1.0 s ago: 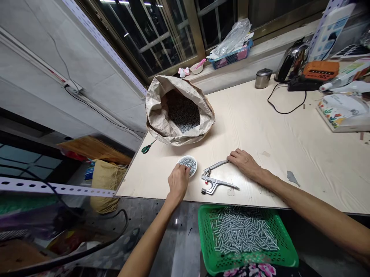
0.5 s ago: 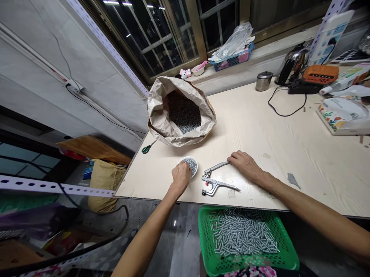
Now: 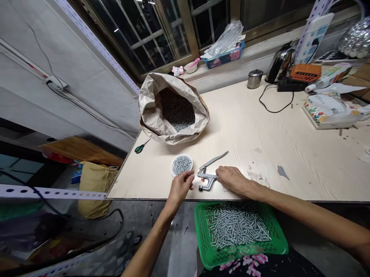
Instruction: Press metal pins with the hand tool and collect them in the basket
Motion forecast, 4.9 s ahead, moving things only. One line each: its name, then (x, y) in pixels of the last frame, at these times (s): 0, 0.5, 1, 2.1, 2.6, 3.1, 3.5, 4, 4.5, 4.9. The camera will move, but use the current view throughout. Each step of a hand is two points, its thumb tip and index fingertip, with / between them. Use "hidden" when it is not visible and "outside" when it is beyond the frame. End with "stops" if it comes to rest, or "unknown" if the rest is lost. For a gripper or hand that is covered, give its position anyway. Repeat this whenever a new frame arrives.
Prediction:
silver hand press pliers: (209, 176) (210, 173) (212, 173) (212, 181) (213, 181) (220, 177) (221, 176) (210, 179) stops
small metal pin: (193, 172) (203, 179) (205, 179) (206, 191) (207, 191) hidden hidden hidden hidden hidden
left hand: (193, 175)/(194, 173) (205, 177)/(204, 177) (207, 178)/(206, 180) (212, 190)/(207, 193) (211, 190)/(207, 193) (223, 184)/(222, 168) (222, 178)/(221, 176) (229, 186)/(232, 183) (204, 185)/(200, 190) (201, 190)/(202, 194)
right hand: (219, 177)/(219, 178) (219, 172)/(221, 175) (221, 173)/(223, 174) (227, 188)/(217, 162) (226, 185)/(220, 165) (228, 185)/(224, 169) (225, 176)/(227, 176) (225, 159)/(224, 162) stops

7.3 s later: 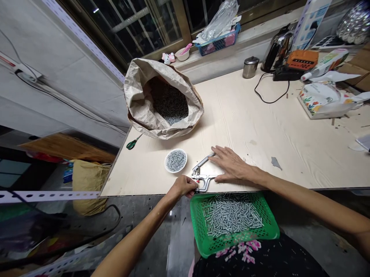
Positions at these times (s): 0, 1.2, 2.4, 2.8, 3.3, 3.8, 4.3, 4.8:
silver hand press pliers: (205, 175) (216, 168) (203, 174) stops
left hand: (200, 186)/(196, 189) (217, 176)/(214, 168) (195, 179)/(192, 183) (189, 177)/(189, 178) (185, 158)/(185, 158) (184, 161)/(186, 161) (190, 177)/(191, 181) (193, 179)/(193, 182)
right hand: (215, 182)/(210, 161) (222, 174)/(222, 168) (221, 151)/(219, 155) (221, 151)/(219, 156) (221, 152)/(219, 156) (213, 169)/(213, 166) (211, 174)/(213, 177) (212, 174)/(213, 178)

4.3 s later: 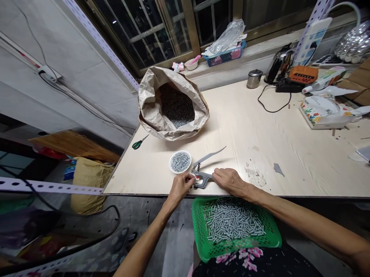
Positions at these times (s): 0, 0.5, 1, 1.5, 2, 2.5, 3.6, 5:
silver hand press pliers: (204, 175) (203, 175) (203, 178) (204, 178) (212, 175) (212, 168) (214, 168) (220, 170)
small metal pin: (195, 178) (196, 180) (197, 185) (196, 187) hidden hidden hidden hidden
left hand: (193, 178)/(195, 182) (197, 180)/(196, 183) (197, 184)/(195, 189) (196, 184)/(193, 191) (213, 182)/(213, 168) (212, 172)/(212, 167) (201, 173)/(201, 172) (192, 168)/(195, 168)
right hand: (215, 176)/(216, 180) (215, 177)/(216, 180) (214, 179)/(216, 181) (215, 186)/(209, 163) (214, 183)/(211, 164) (217, 171)/(216, 167) (234, 165)/(234, 171) (236, 173)/(235, 175)

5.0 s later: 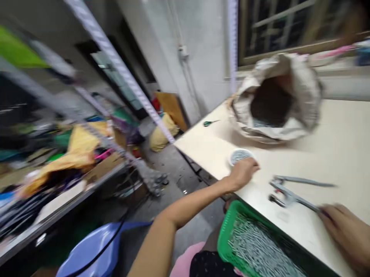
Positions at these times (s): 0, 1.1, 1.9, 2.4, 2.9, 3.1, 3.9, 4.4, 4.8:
silver hand press pliers: (292, 193) (292, 187) (293, 189) (288, 194) (288, 193) (288, 194) (304, 200) (305, 198) (283, 193)
small metal pin: hidden hidden (278, 189) (274, 196) (272, 197) (271, 197) hidden hidden hidden
left hand: (257, 168)/(260, 170) (268, 181)/(265, 183) (282, 189)/(273, 193) (277, 198)/(267, 197) (274, 197)/(270, 198) (272, 196)/(270, 198) (299, 211)/(310, 192) (304, 204)/(305, 197) (267, 188)/(259, 191)
right hand: (317, 214)/(312, 214) (323, 204)/(315, 207) (322, 204)/(315, 209) (319, 209)/(311, 213) (315, 208)/(308, 211) (306, 211)/(308, 198) (308, 220)/(310, 197) (312, 209)/(312, 200) (301, 208)/(295, 198)

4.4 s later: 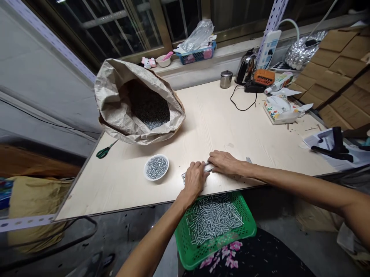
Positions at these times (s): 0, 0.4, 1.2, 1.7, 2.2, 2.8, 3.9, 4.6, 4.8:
silver hand press pliers: (207, 168) (196, 177) (200, 164) (201, 165) (200, 164) (198, 166) (196, 173) stops
small metal pin: hidden hidden hidden hidden hidden (186, 174) (193, 183) stops
left hand: (208, 173)/(207, 167) (186, 183)/(184, 190) (171, 184)/(174, 184) (154, 165)/(155, 166) (153, 165)/(155, 166) (188, 175)/(187, 175) (196, 183)/(192, 187) (203, 198)/(211, 191) (199, 187)/(202, 187)
right hand: (213, 171)/(210, 166) (208, 178)/(202, 173) (212, 163)/(205, 165) (212, 164)/(205, 165) (211, 164)/(205, 164) (208, 164)/(205, 164) (206, 170)/(203, 171) (199, 149)/(199, 155) (200, 154)/(198, 154)

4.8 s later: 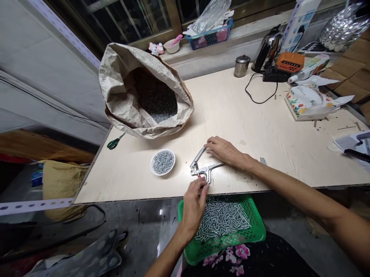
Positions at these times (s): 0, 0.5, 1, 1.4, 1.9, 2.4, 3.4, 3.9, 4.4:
silver hand press pliers: (204, 168) (203, 169) (203, 168) (204, 170) (204, 167) (203, 171) (204, 172) (202, 173) (218, 172)
left hand: (206, 185)/(208, 185) (202, 176)/(197, 184) (204, 179)/(199, 184) (204, 181)/(201, 185) (201, 177)/(198, 180) (202, 181)/(198, 186) (204, 183)/(199, 189) (200, 180)/(198, 185) (219, 179)/(215, 168)
right hand: (207, 150)/(205, 150) (213, 166)/(210, 166) (213, 166)/(212, 167) (215, 167)/(212, 168) (216, 165)/(213, 164) (215, 168)/(212, 168) (219, 175)/(205, 151) (217, 173)/(214, 163) (223, 181)/(217, 168)

